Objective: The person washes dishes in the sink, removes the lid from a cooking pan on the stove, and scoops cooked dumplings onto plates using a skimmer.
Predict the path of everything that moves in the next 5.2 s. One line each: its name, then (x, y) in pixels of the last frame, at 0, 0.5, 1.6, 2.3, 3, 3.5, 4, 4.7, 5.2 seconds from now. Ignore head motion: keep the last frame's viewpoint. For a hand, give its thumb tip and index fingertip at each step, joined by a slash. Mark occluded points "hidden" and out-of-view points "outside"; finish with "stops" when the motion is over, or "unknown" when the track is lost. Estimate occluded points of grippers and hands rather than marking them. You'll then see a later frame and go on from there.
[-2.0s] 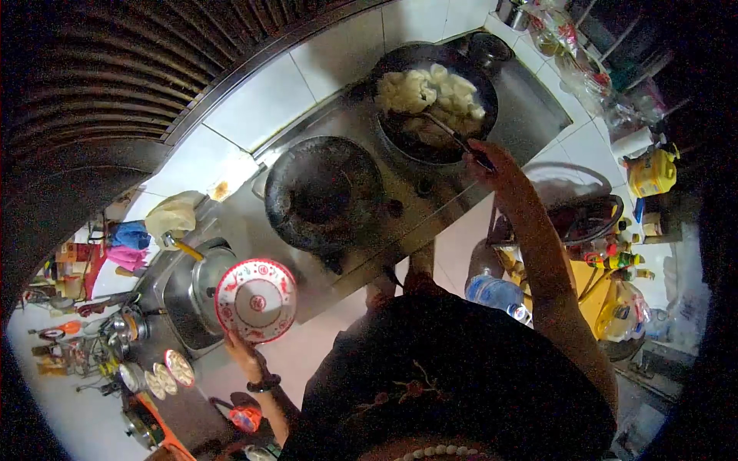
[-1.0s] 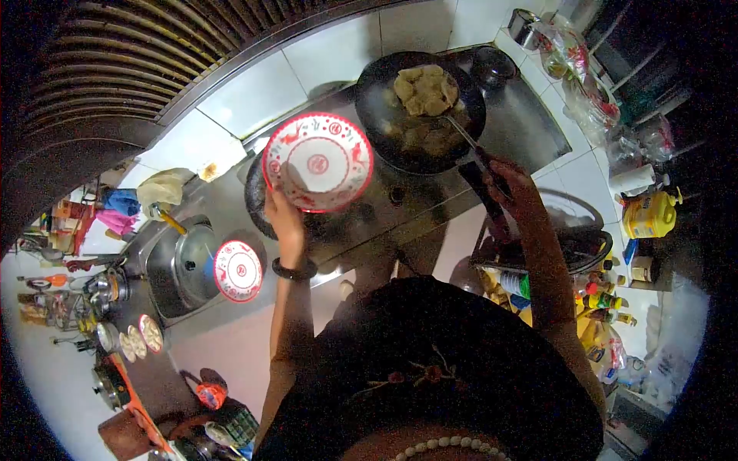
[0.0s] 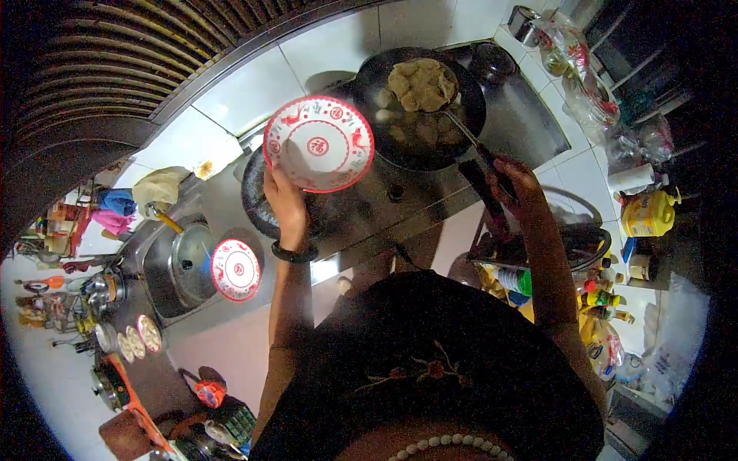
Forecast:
metal skimmer with black handle: (458, 123) (462, 125) (458, 127) (439, 120) (487, 110) (488, 117) (476, 133) (468, 130) (476, 123)
red-rimmed patterned plate: (319, 144) (324, 142) (347, 128) (366, 129) (327, 156) (311, 179) (314, 182) (336, 158) (334, 164)
scoop of boiled dumplings: (421, 85) (425, 86) (400, 78) (369, 127) (327, 158) (312, 180) (315, 182) (341, 154) hidden
left hand: (275, 164)/(285, 154) (277, 158)/(288, 151) (305, 139)/(314, 131) (324, 140)/(332, 127) (286, 170)/(295, 160) (266, 200)/(280, 188) (270, 202)/(284, 187) (290, 175)/(303, 166) (301, 177)/(314, 165)
right hand: (492, 172)/(492, 153) (494, 186)/(496, 164) (514, 179)/(501, 169) (485, 196)/(482, 172) (509, 156)/(508, 127) (512, 152)/(509, 140) (514, 165)/(516, 178) (513, 174)/(506, 163) (532, 171)/(525, 160)

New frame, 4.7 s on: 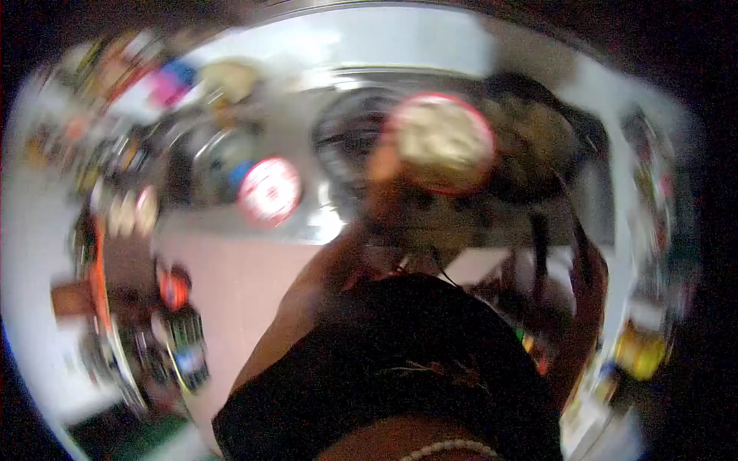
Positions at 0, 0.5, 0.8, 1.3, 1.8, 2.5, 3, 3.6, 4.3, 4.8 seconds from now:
metal skimmer with black handle: (563, 190) (563, 184) (556, 190) (556, 193) (556, 178) (391, 140) (146, 219) (125, 210) (111, 203) (104, 201)
red-rimmed patterned plate: (439, 143) (436, 148) (435, 149) (433, 148) (426, 147) (242, 217) (140, 284) (109, 277) (95, 248) (100, 235)
scoop of boiled dumplings: (439, 141) hidden hidden hidden hidden (242, 217) (141, 285) (109, 277) (95, 248) (100, 235)
left hand: (389, 134)/(402, 132) (398, 141)/(414, 137) (392, 146)/(404, 143) (378, 138)/(389, 137) (373, 152)/(379, 149) (210, 234)/(230, 219) (134, 306)/(141, 294) (107, 298)/(110, 289) (93, 263)/(97, 257) (98, 248)/(101, 243)
right hand: (579, 250)/(576, 236) (585, 253)/(584, 240) (576, 259)/(578, 241) (581, 254)/(574, 259) (581, 244)/(578, 238) (473, 228)/(469, 208) (162, 230)/(163, 224) (129, 217)/(134, 206) (111, 233)/(111, 221) (102, 236)/(103, 225)

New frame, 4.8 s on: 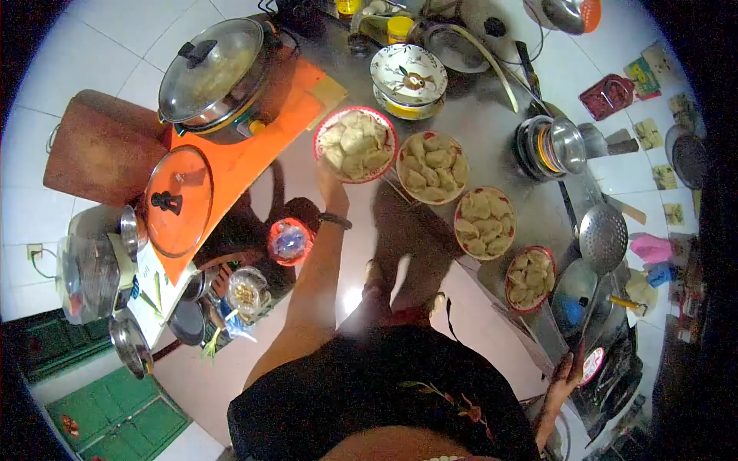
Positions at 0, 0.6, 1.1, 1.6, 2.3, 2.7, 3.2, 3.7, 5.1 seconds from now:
metal skimmer with black handle: (595, 288) (587, 284) (586, 279) (586, 292) (581, 289) (578, 287) (575, 276) (574, 268) (578, 296)
red-rimmed patterned plate: (355, 144) (328, 94) (326, 90) (330, 87) (334, 84) (340, 75) (345, 69) (352, 73) (381, 81)
stack of floral bowls: (408, 80) (408, 80) (408, 80) (408, 80) (408, 80) (408, 80) (408, 80) (408, 80) (449, 92)
scoop of boiled dumplings: (355, 144) (328, 94) (326, 90) (330, 86) (334, 84) (340, 75) (345, 69) (352, 73) (382, 81)
left hand: (321, 159)/(332, 150) (305, 113)/(312, 109) (307, 104)/(312, 107) (313, 102)/(328, 92) (336, 101)/(339, 98) (353, 88)/(354, 84) (359, 86)/(360, 83) (366, 90)/(370, 88) (428, 113)/(427, 105)
right hand: (573, 355)/(584, 341) (560, 353)/(568, 339) (557, 353)/(564, 339) (555, 361)/(559, 349) (554, 359)/(561, 346) (551, 356)/(559, 343) (552, 346)/(558, 331) (556, 340)/(558, 327) (562, 365)/(561, 347)

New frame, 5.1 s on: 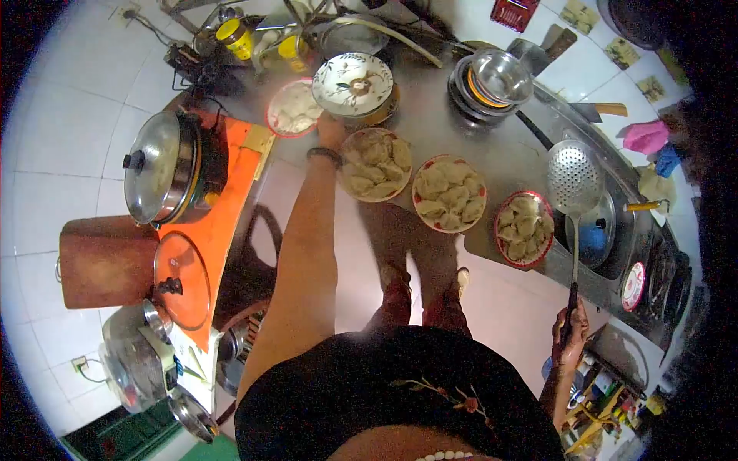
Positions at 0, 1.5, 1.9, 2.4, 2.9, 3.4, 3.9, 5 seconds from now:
metal skimmer with black handle: (575, 230) (613, 250) (617, 317) (648, 357) (677, 360) (688, 336) (683, 321) (679, 323)
red-rimmed patterned plate: (633, 286) (633, 286) (633, 286) (633, 286) (633, 286) (616, 279) (623, 296) (658, 314)
stack of floral bowls: (354, 86) (447, 73) (447, 73) (447, 73) (447, 73) (447, 73) (447, 73) hidden
left hand: (348, 115)/(345, 107) (440, 230)/(431, 213) (522, 322)/(521, 310) (602, 346)/(598, 340) (627, 307)/(625, 298) (610, 299)/(610, 288) (621, 313)/(618, 303) (662, 324)/(657, 313)
right hand: (580, 315)/(576, 292) (614, 316)/(608, 305) (603, 372)/(603, 358) (626, 395)/(629, 382) (658, 383)/(662, 378) (677, 354)/(681, 349) (676, 341)/(677, 337) (676, 343)/(674, 343)

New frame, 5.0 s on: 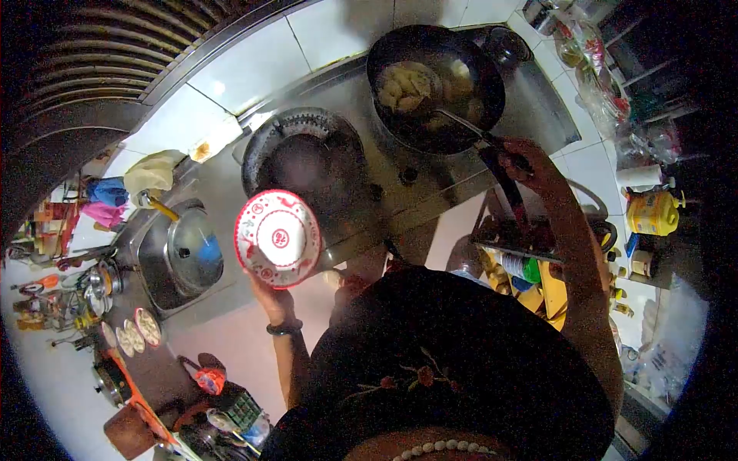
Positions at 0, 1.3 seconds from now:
metal skimmer with black handle: (454, 118) (486, 117)
red-rimmed patterned plate: (278, 239) (345, 127)
left hand: (245, 273)/(255, 253) (319, 149)/(311, 133)
right hand: (511, 142)/(505, 148) (537, 161)/(532, 173)

